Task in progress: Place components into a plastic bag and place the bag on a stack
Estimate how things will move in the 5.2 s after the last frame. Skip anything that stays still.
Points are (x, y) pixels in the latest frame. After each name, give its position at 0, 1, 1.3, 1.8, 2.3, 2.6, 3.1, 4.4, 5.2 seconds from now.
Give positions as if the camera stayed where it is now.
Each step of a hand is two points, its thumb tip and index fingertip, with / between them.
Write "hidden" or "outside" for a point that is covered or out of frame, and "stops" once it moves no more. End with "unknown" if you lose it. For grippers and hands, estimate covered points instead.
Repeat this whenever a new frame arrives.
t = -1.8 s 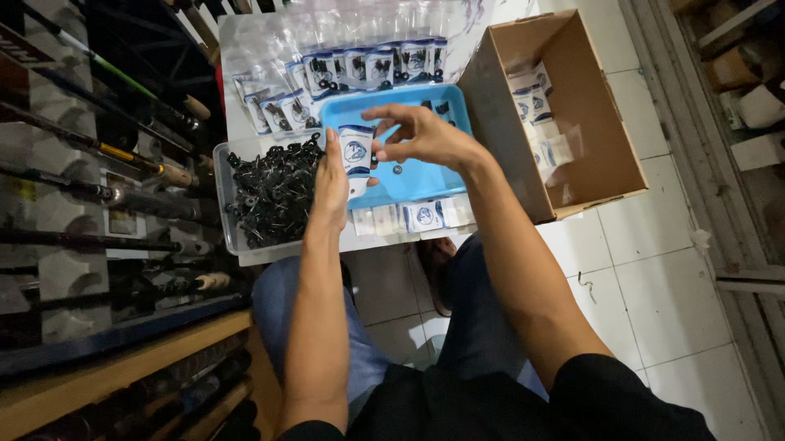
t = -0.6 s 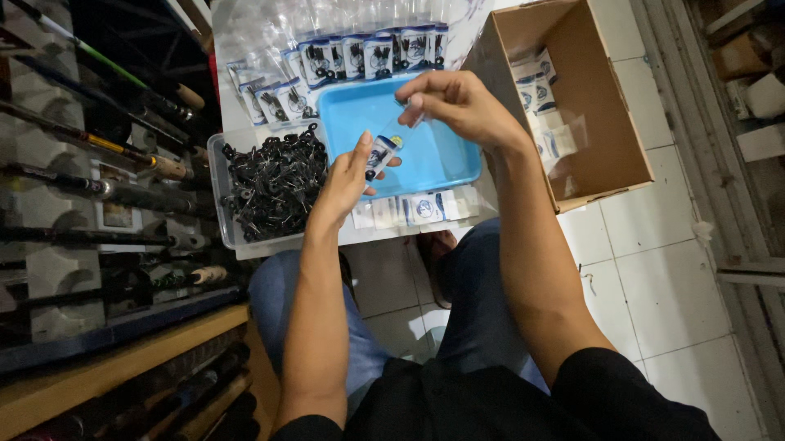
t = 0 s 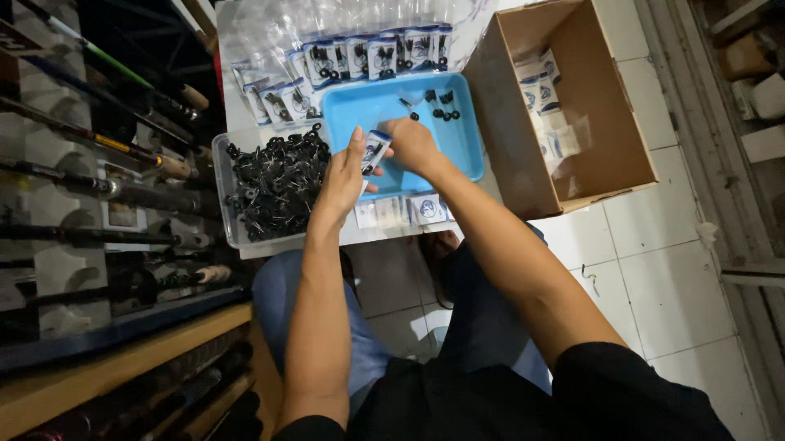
small plastic bag with blue-white label: (374, 151) (378, 162) (384, 162) (376, 158) (372, 158) (378, 151) (411, 72) (446, 46) (452, 44)
black rod tip guide: hidden (408, 119) (398, 136) (381, 143) (374, 152) hidden hidden hidden hidden
left hand: (360, 129)/(388, 152) (366, 134)/(394, 166) (371, 135)/(399, 165) (361, 130)/(394, 161) (357, 123)/(392, 157) (374, 131)/(386, 137) (343, 121)/(346, 114) (302, 120)/(312, 106) (290, 123)/(298, 109)
right hand: (383, 144)/(377, 135) (435, 112)/(424, 87) (407, 132)/(398, 109) (386, 123)/(371, 102) (383, 109)/(360, 100) (380, 124)/(368, 90) (428, 59)/(422, 56) (459, 47)/(473, 24) (428, 218)/(429, 218)

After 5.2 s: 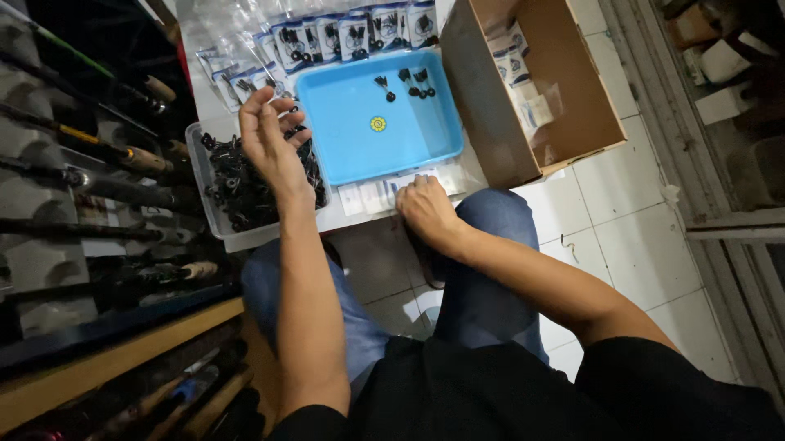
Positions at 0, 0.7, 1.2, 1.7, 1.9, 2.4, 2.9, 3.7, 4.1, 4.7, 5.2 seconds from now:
small plastic bag with blue-white label: (402, 187) (368, 109) (371, 119) (372, 135) (374, 131) (346, 125) (338, 120) (326, 115) (354, 126) (365, 135) (370, 143)
black rod tip guide: hidden hidden hidden hidden hidden (388, 93) (374, 87) (345, 127) (370, 121) (388, 101) (378, 132)
left hand: (265, 108)/(272, 93) (364, 130)/(370, 116) (359, 121)/(377, 125) (346, 113)/(389, 151) (351, 112)/(385, 156) (323, 109)/(362, 137) (308, 105)/(355, 130) (292, 101)/(346, 116) (327, 101)/(372, 131) (348, 110)/(378, 141) (366, 115)/(372, 150)
right hand: (411, 201)/(412, 200) (376, 109)/(367, 119) (379, 103)/(378, 101) (392, 88)/(389, 83) (388, 106)/(388, 105) (403, 69)/(399, 72) (384, 95)/(380, 87) (347, 121)/(342, 95) (367, 121)/(355, 109) (397, 92)/(390, 70) (392, 126)/(373, 97)

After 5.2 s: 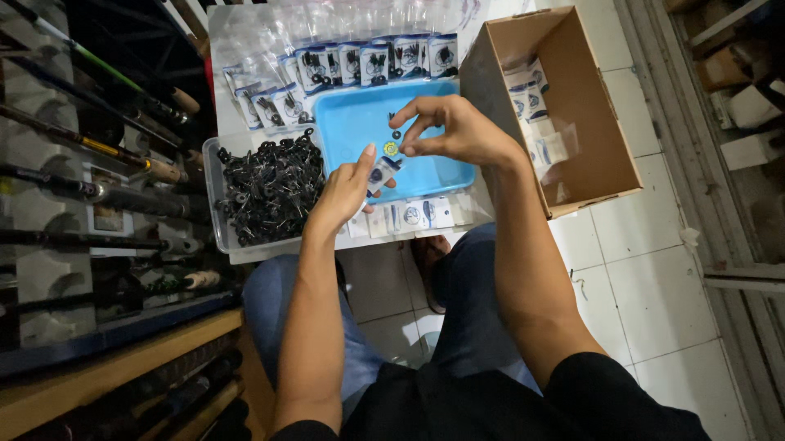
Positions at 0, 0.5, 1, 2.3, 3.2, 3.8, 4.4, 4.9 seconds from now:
small plastic bag with blue-white label: (380, 176) (384, 162) (379, 166) (378, 174) (373, 172) (368, 162) (355, 44) (371, 64)
black rod tip guide: (395, 129) (395, 129) (400, 131) (399, 143) (368, 171) hidden hidden hidden
left hand: (380, 144)/(385, 176) (376, 148)/(376, 184) (366, 137)/(393, 168) (369, 138)/(397, 182) (359, 139)/(391, 182) (369, 141)/(379, 150) (243, 133)/(254, 118) (246, 136)/(250, 123)
right hand: (405, 157)/(389, 128) (406, 127)/(404, 119) (392, 129)/(391, 126) (399, 134)/(394, 122) (393, 103)/(372, 113) (376, 133)/(374, 96) (371, 25)/(371, 23) (372, 55)/(372, 48)

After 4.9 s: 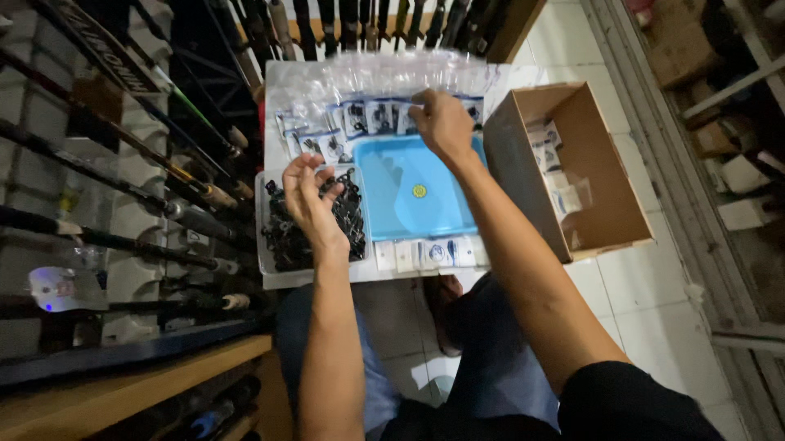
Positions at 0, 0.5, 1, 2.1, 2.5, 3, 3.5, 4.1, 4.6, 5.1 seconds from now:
small plastic bag with blue-white label: (411, 118) hidden hidden (448, 115) stops
small plastic bag with blue-white label: (437, 254) (436, 254) (439, 254) (444, 179) (435, 213) (428, 211) (421, 211) (410, 203) stops
black rod tip guide: hidden hidden hidden hidden hidden hidden hidden (450, 155) (428, 185) (427, 191)
left hand: (307, 172)/(310, 161) (328, 174)/(330, 164) (334, 173)/(335, 164) (426, 196)/(415, 192) (418, 182)/(443, 216) (413, 182)/(431, 218) (407, 182)/(425, 213) (388, 174)/(417, 200) stops
right hand: (414, 110)/(414, 104) (448, 265)/(445, 256) (444, 262)/(438, 263) (450, 187)/(448, 156) (425, 201)/(425, 186) (454, 184)/(451, 178) (465, 167)/(458, 172) (454, 176)/(449, 169) (437, 191)/(429, 194) (431, 181)/(431, 179)

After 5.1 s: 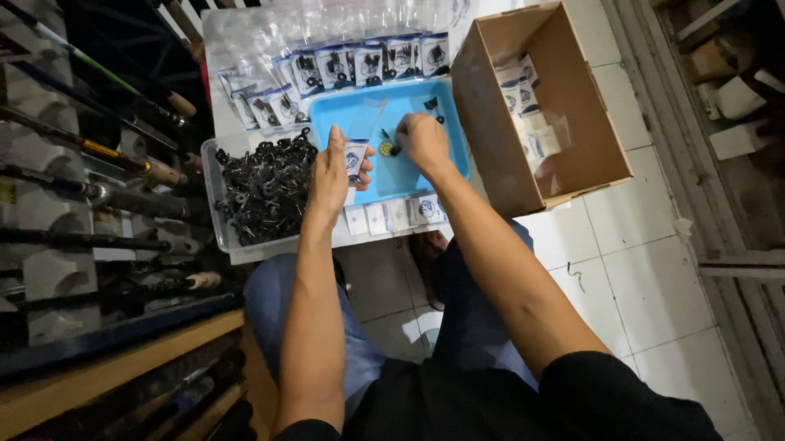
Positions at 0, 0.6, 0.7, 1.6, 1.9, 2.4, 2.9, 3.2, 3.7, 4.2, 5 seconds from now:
small plastic bag with blue-white label: (355, 160) (366, 167) (371, 169) (375, 171) (374, 165) (372, 170) (374, 176) (377, 180) (373, 177) stops
black rod tip guide: (396, 145) (419, 110) (423, 105) (381, 166) hidden hidden hidden hidden hidden hidden hidden
black rod tip guide: (388, 140) (388, 140) (388, 140) (388, 140) (388, 140) (390, 143) (414, 118) (398, 135) (381, 155) (371, 159) hidden
left hand: (335, 128)/(372, 154) (356, 134)/(385, 167) (365, 138)/(388, 173) (367, 141)/(388, 179) (364, 137)/(387, 169) (359, 135)/(387, 170) (364, 138)/(391, 177) (368, 139)/(392, 180) (362, 134)/(389, 177) (358, 136)/(386, 177) (355, 134)/(385, 172)
right hand: (399, 133)/(400, 131) (433, 95)/(432, 84) (440, 92)/(437, 83) (398, 140)/(389, 134) (403, 136)/(399, 124) (381, 135)/(382, 125) (426, 106)/(420, 98) (401, 129)/(396, 118) (380, 152)/(373, 137) (385, 126)/(369, 114) (373, 148)/(370, 141)

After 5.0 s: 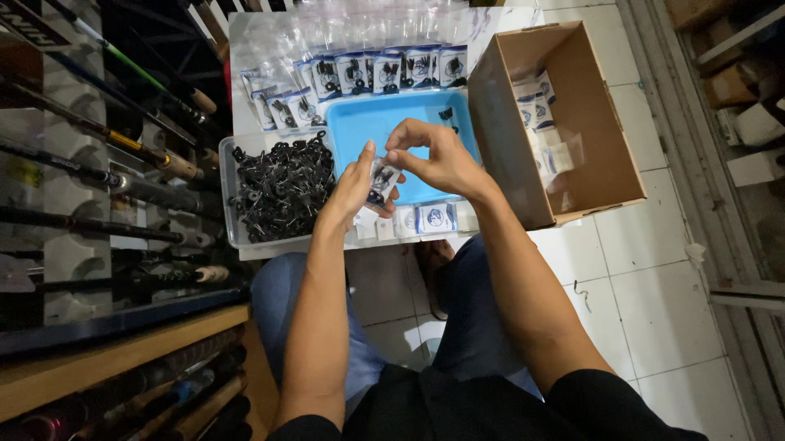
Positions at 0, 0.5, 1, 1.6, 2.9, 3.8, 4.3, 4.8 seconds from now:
small plastic bag with blue-white label: (383, 181) (380, 159) (354, 75) (330, 74) hidden (331, 75) stops
small plastic bag with blue-white label: (435, 218) (435, 218) (435, 218) (435, 218) (430, 216) (371, 144) (412, 182) (397, 181)
left hand: (372, 140)/(399, 180) (385, 149)/(386, 146) (277, 124)/(284, 116) (257, 130)/(261, 121) (303, 139)/(307, 128) (372, 136)/(367, 141) (369, 148)/(391, 158) (387, 143)/(413, 190)
right hand: (389, 155)/(386, 148) (390, 138)/(402, 111) (378, 57)/(382, 61) (341, 66)/(343, 43) (443, 231)/(433, 232) (419, 143)/(407, 132) (431, 157)/(426, 154) (437, 141)/(436, 136)

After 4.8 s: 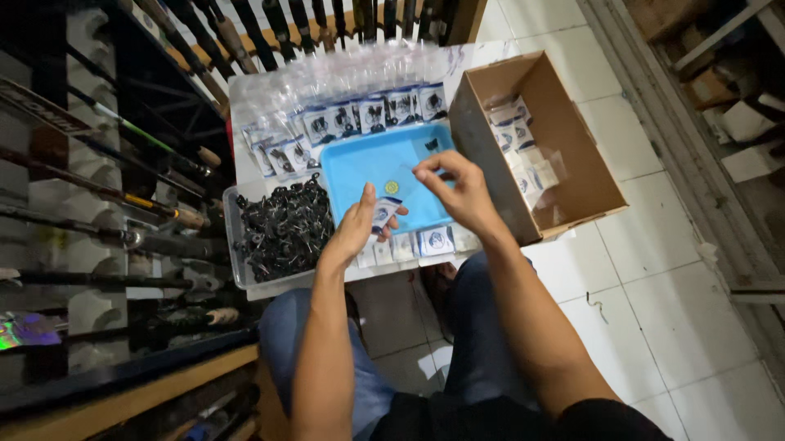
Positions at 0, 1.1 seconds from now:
small plastic bag with blue-white label: (384, 214) (358, 199)
left hand: (372, 181)/(402, 220) (341, 176)/(380, 196)
right hand: (415, 174)/(415, 170) (436, 168)/(431, 168)

